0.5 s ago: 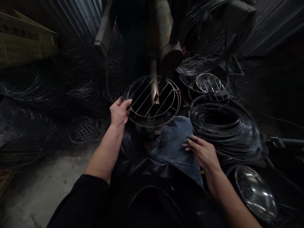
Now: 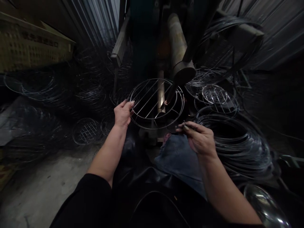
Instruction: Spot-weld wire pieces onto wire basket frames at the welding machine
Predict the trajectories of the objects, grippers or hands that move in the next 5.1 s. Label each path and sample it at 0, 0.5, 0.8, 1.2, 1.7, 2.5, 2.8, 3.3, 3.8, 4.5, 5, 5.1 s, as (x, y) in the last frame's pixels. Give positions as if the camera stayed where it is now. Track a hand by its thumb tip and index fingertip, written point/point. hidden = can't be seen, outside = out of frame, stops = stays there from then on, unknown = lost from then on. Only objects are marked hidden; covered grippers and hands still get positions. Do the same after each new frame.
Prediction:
round wire basket frame: (156, 103) (155, 105) (155, 102) (157, 98) (157, 96) (157, 95) (157, 95) (158, 97) (155, 97) stops
short wire piece: (181, 127) (177, 119) (182, 118) (163, 117) (165, 111) (165, 107) (165, 108) hidden hidden hidden hidden hidden
left hand: (135, 101)/(130, 100) (138, 105)/(131, 95) (140, 103)/(131, 92) (143, 102)/(135, 90) (144, 99)/(135, 87) (144, 95)/(137, 85) (144, 96)/(136, 84) (141, 92)/(136, 89) (139, 95)/(133, 93) (140, 95)/(133, 94) (140, 95)/(134, 90) (140, 94)/(134, 90)
right hand: (185, 127)/(187, 125) (176, 118)/(179, 117) (179, 117)/(182, 116) (162, 118)/(164, 118) (166, 114)/(168, 115) (165, 109)/(168, 111) (164, 109)/(167, 111) (190, 153)/(195, 152) (198, 159)/(204, 159) (196, 168)/(192, 166) (200, 171)/(201, 171) (204, 168)/(205, 166)

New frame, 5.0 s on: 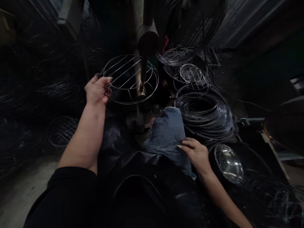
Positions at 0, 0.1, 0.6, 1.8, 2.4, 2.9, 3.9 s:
short wire piece: hidden hidden (150, 105) (139, 92) (139, 89) hidden hidden
left hand: (111, 77)/(103, 73) (111, 77)/(104, 72) (116, 83)/(105, 77) (113, 78)/(102, 74) (113, 75)/(104, 73) (105, 65)/(104, 70) (105, 84)/(95, 82)
right hand: (179, 144)/(180, 143) (182, 140)/(184, 138) (152, 104)/(150, 100) (140, 94)/(141, 94) (141, 90)/(141, 91) (154, 98)/(154, 93) (177, 135)/(174, 131)

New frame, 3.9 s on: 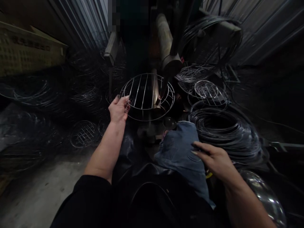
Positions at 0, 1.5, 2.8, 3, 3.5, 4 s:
round wire basket frame: (148, 97) (150, 90) (153, 93) (149, 93) (151, 97) (150, 93)
left hand: (129, 96)/(121, 95) (134, 90)/(125, 88) (137, 85)/(132, 86) (132, 90)/(127, 89) (134, 97)/(126, 94) (133, 93)/(125, 88)
right hand: (194, 150)/(190, 146) (160, 102)/(160, 103) (190, 148)/(186, 144) (196, 160)/(188, 157) (163, 112)/(161, 110) (161, 108)/(161, 108)

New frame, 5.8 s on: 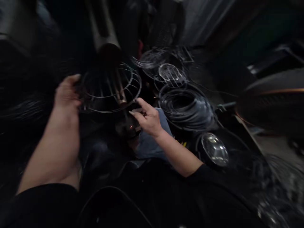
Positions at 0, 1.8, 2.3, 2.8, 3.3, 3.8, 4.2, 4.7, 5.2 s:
round wire basket frame: (110, 87) hidden (103, 97) (103, 97) (105, 96) (105, 92) (108, 89) (107, 87) (108, 87)
short wire piece: hidden hidden hidden (158, 123) (122, 113) (122, 105) (123, 105) (121, 102) (122, 99)
right hand: (134, 113)/(133, 102) (178, 130)/(179, 127) (163, 131)/(169, 130) (158, 125)/(158, 120) (122, 115)/(123, 113) (121, 106)/(123, 107) (123, 106)/(124, 106) (122, 104)/(123, 103) (121, 100)/(124, 100)

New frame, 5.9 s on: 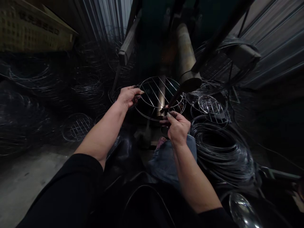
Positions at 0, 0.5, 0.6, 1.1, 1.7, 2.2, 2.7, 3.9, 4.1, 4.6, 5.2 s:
short wire piece: hidden hidden hidden hidden hidden hidden hidden (164, 120) (168, 116) (169, 111) (169, 111)
left hand: (143, 92)/(139, 86) (142, 88)/(136, 81) (144, 91)/(140, 83) (140, 100)/(134, 91) (142, 101)/(136, 92) (141, 101)/(135, 92) (143, 101)/(136, 93) (143, 100)/(138, 92) (144, 98)/(138, 92) (145, 94)/(141, 88) (146, 92)/(142, 87)
right hand: (168, 113)/(168, 113) (182, 119)/(181, 117) (179, 123)/(181, 120) (170, 128)/(175, 128) (170, 122)/(173, 120) (169, 122)/(174, 123) (170, 125)/(175, 125) (164, 121)/(164, 121) (168, 117)/(167, 117) (169, 113)/(169, 113) (169, 112)/(168, 113)

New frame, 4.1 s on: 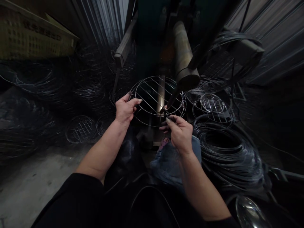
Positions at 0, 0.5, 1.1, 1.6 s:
left hand: (141, 100)/(136, 93) (143, 95)/(139, 89) stops

